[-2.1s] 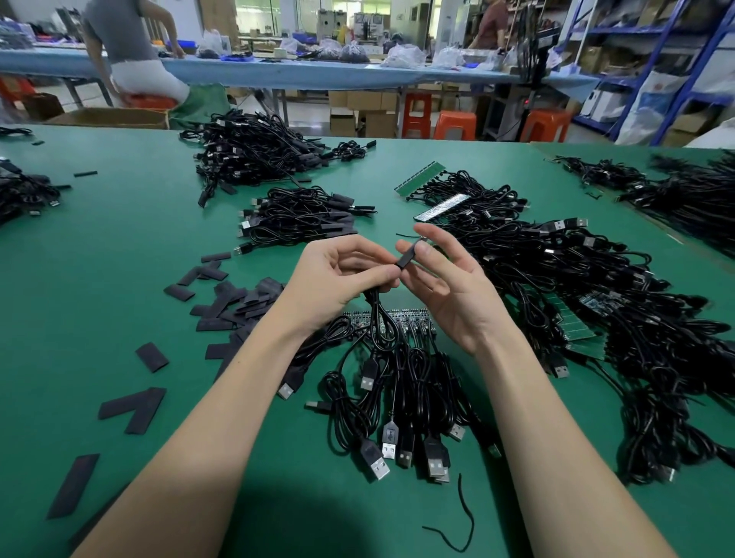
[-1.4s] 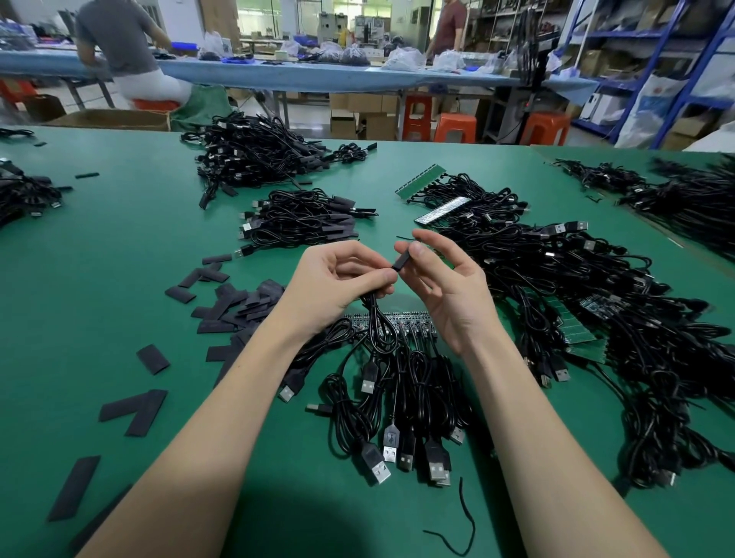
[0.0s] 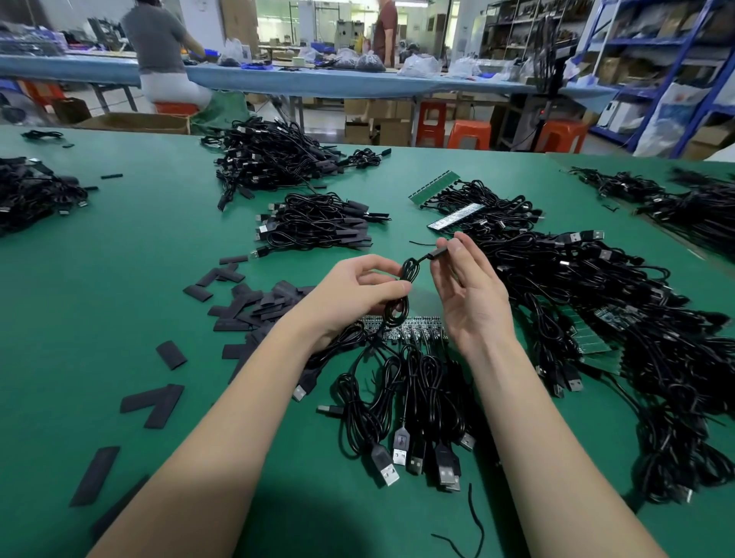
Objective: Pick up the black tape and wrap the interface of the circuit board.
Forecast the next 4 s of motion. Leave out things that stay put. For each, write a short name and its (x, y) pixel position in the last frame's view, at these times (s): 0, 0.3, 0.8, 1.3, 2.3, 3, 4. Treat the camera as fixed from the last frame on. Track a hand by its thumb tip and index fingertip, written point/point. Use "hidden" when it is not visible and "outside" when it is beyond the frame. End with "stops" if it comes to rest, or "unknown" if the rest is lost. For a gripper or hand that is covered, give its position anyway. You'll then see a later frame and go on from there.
coiled black USB cable: (397, 299) (374, 253) (321, 228) (321, 233) hidden hidden hidden
coiled black USB cable: hidden hidden hidden hidden (455, 390) (457, 397) (431, 346)
circuit board strip with USB cables: (404, 328) (404, 328) (404, 328) (404, 328) (411, 319) (419, 310) (397, 331)
flat black tape sleeve: (440, 251) (420, 214) (353, 222) hidden hidden hidden hidden
left hand: (409, 286)/(405, 273) (383, 245)/(379, 235) (302, 242)/(307, 239) (321, 249)/(313, 240) (422, 274)/(413, 291) (436, 250)/(410, 301) (404, 268)/(410, 291)
right hand: (445, 244)/(451, 235) (445, 254)/(444, 252) (421, 269)/(417, 266) (421, 268)/(416, 266) (433, 304)/(435, 302) (439, 293)/(432, 291) (402, 257)/(401, 247)

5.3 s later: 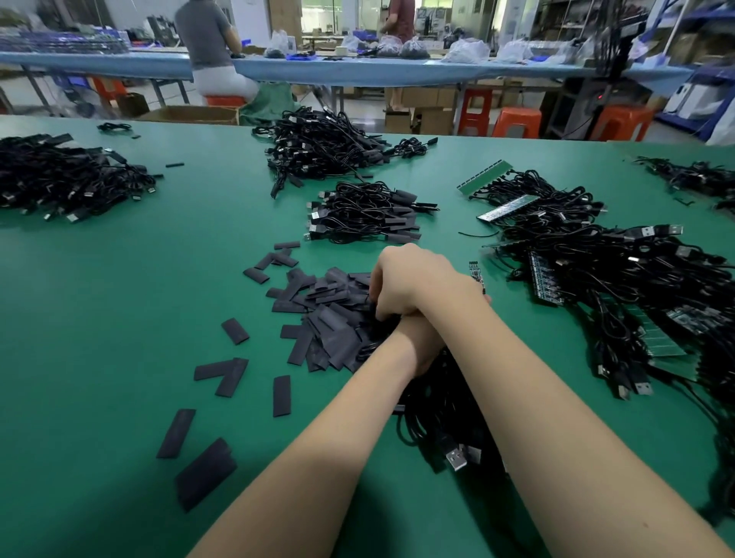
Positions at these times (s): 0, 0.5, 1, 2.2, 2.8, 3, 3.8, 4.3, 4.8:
coiled black USB cable: hidden hidden (456, 337) (461, 352) (464, 352) (464, 352) (461, 346) stops
flat black tape sleeve: hidden (382, 271) (466, 183) (481, 241) (487, 249) (486, 251) (481, 250) (484, 255) (478, 261)
right hand: (382, 307)/(374, 291) (389, 275)/(388, 273) (447, 189)/(467, 190) (478, 234)/(477, 233) (486, 241)/(486, 238) (484, 245)/(483, 241) (474, 258)/(466, 249) (476, 255)/(470, 255) (470, 266)/(464, 261)

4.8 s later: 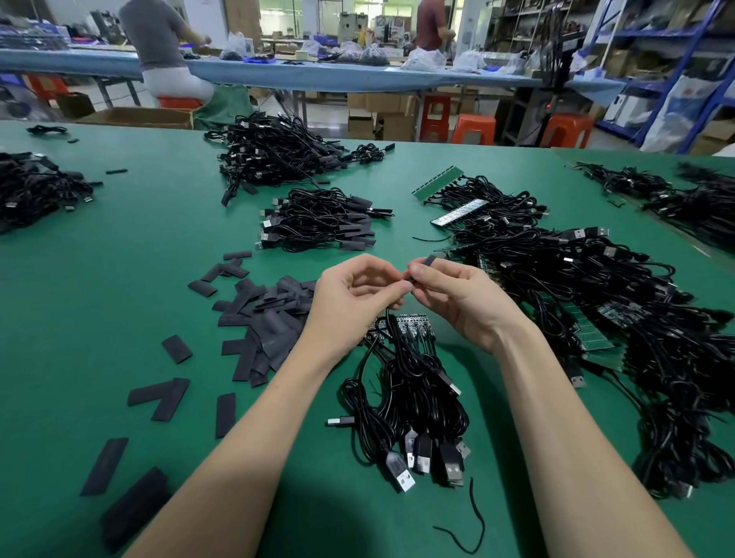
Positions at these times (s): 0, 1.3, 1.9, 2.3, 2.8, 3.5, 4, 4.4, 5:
coiled black USB cable: (409, 349) (407, 346) (417, 301) (391, 264) (317, 211) (316, 213) hidden hidden hidden
circuit board strip with USB cables: (401, 326) (401, 326) (401, 326) (401, 326) (401, 326) (401, 326) (401, 325) (405, 325) (390, 312)
flat black tape sleeve: (423, 267) (411, 261) (443, 234) (434, 226) (358, 205) hidden hidden hidden hidden
left hand: (409, 289)/(401, 280) (403, 281)/(392, 279) (423, 293)/(415, 280) (395, 258)/(390, 244) (311, 214)/(316, 209) (369, 258)/(371, 257) (396, 291)/(404, 303) (406, 282)/(398, 304) (395, 250)/(378, 301)
right hand: (415, 272)/(410, 268) (415, 255)/(409, 240) (446, 231)/(447, 221) (446, 240)/(439, 245) (422, 258)/(407, 273) (423, 262)/(410, 274) (430, 302)/(430, 318) (427, 293)/(418, 303) (406, 307)/(404, 300)

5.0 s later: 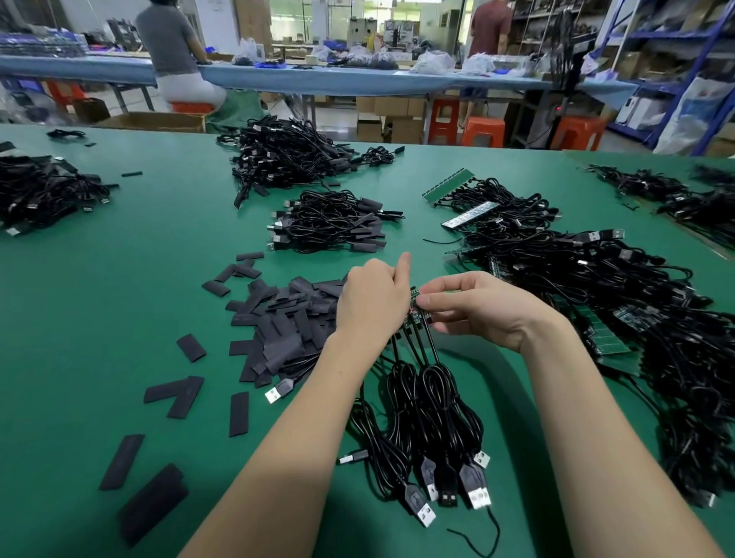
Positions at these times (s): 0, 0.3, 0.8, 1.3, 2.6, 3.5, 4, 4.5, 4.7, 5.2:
coiled black USB cable: (456, 412) (456, 411) (458, 412) (468, 393) (437, 275) (427, 353) (408, 373) (416, 356) (411, 349) (407, 354)
circuit board strip with USB cables: (405, 313) (407, 312) (414, 308) (419, 312) (403, 341) stops
flat black tape sleeve: hidden hidden hidden hidden hidden hidden hidden (326, 243) (390, 220) (433, 249)
left hand: (407, 251)/(390, 302) (411, 250)/(386, 302) (419, 242)/(392, 299) (421, 242)/(415, 304) (438, 234)/(443, 241) (421, 277)/(414, 266) (340, 288)/(384, 295) (386, 281)/(391, 267) (393, 270)/(393, 262) (401, 268)/(403, 266)
right hand: (419, 308)/(416, 302) (416, 306)/(413, 302) (422, 296)/(423, 292) (454, 280)/(456, 275) (467, 226)/(469, 235) (414, 252)/(417, 249) (334, 292)/(336, 281) (326, 247)/(327, 249) (386, 234)/(395, 229) (426, 256)/(422, 243)

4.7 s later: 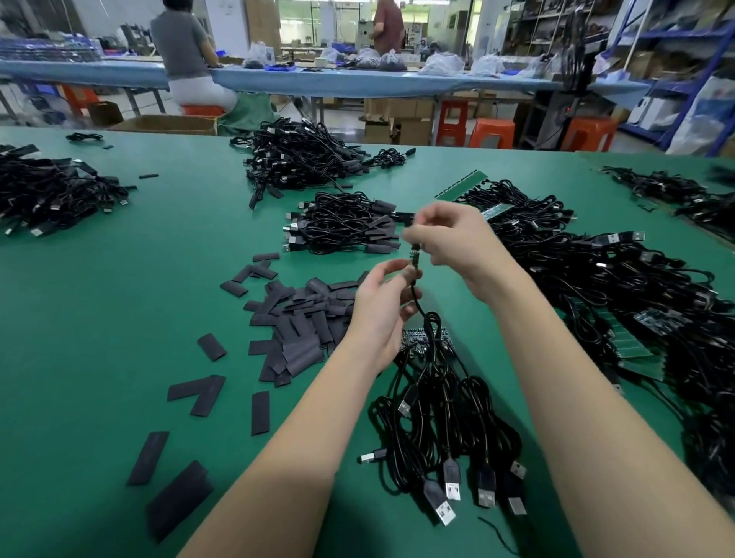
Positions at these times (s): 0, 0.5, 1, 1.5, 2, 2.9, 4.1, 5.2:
coiled black USB cable: (428, 351) (428, 355) (434, 357) (446, 364) (448, 363) (442, 356) (441, 354) (427, 350)
flat black tape sleeve: (409, 222) (453, 251) (458, 244) (473, 256) (469, 265) (468, 265) (466, 265) (444, 258)
left hand: (410, 271)/(411, 263) (419, 269)/(420, 268) (427, 274)/(427, 279) (440, 290)/(438, 286) (443, 289)/(446, 286) (439, 278)/(437, 279) (445, 284)/(440, 281) (434, 277)/(431, 274)
right hand: (405, 235)/(415, 231) (445, 258)/(441, 245) (446, 252)/(450, 241) (468, 268)/(462, 253) (463, 279)/(458, 264) (462, 270)/(460, 259) (460, 267)/(459, 261) (447, 259)/(448, 237)

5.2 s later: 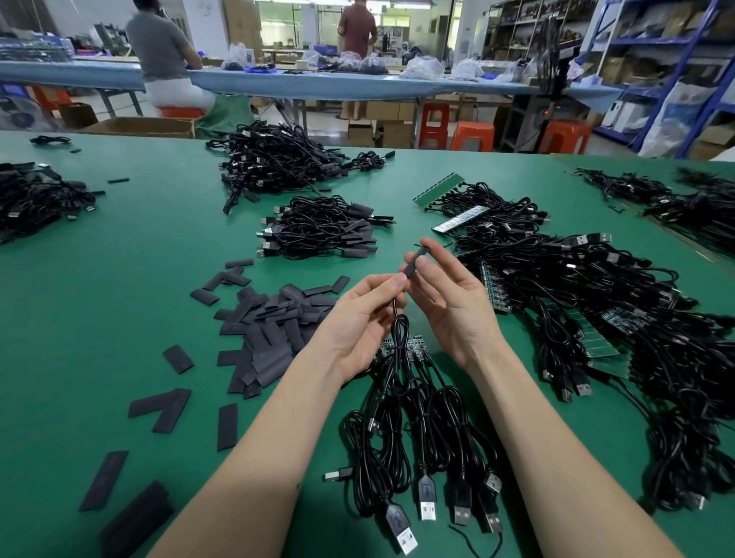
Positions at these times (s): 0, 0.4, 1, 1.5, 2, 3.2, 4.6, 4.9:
coiled black USB cable: (395, 358) (394, 357) (401, 325) (337, 227) (326, 214) (318, 223) hidden hidden
circuit board strip with USB cables: (396, 349) (396, 349) (396, 349) (396, 349) (396, 349) (391, 346) (375, 323) (373, 324)
flat black tape sleeve: (415, 262) (413, 263) (444, 248) (382, 219) (361, 209) hidden hidden hidden
left hand: (405, 282)/(403, 279) (403, 282)/(399, 279) (423, 293)/(415, 279) (355, 228)/(363, 221) (329, 216)/(328, 201) (423, 311)/(410, 312) (395, 306)/(399, 304) (393, 305)/(397, 302)
right hand: (417, 264)/(418, 241) (416, 266)/(418, 244) (451, 251)/(453, 243) (426, 267)/(421, 268) (421, 272)/(414, 273) (405, 353)/(413, 326) (402, 303)/(395, 299) (399, 302)/(393, 301)

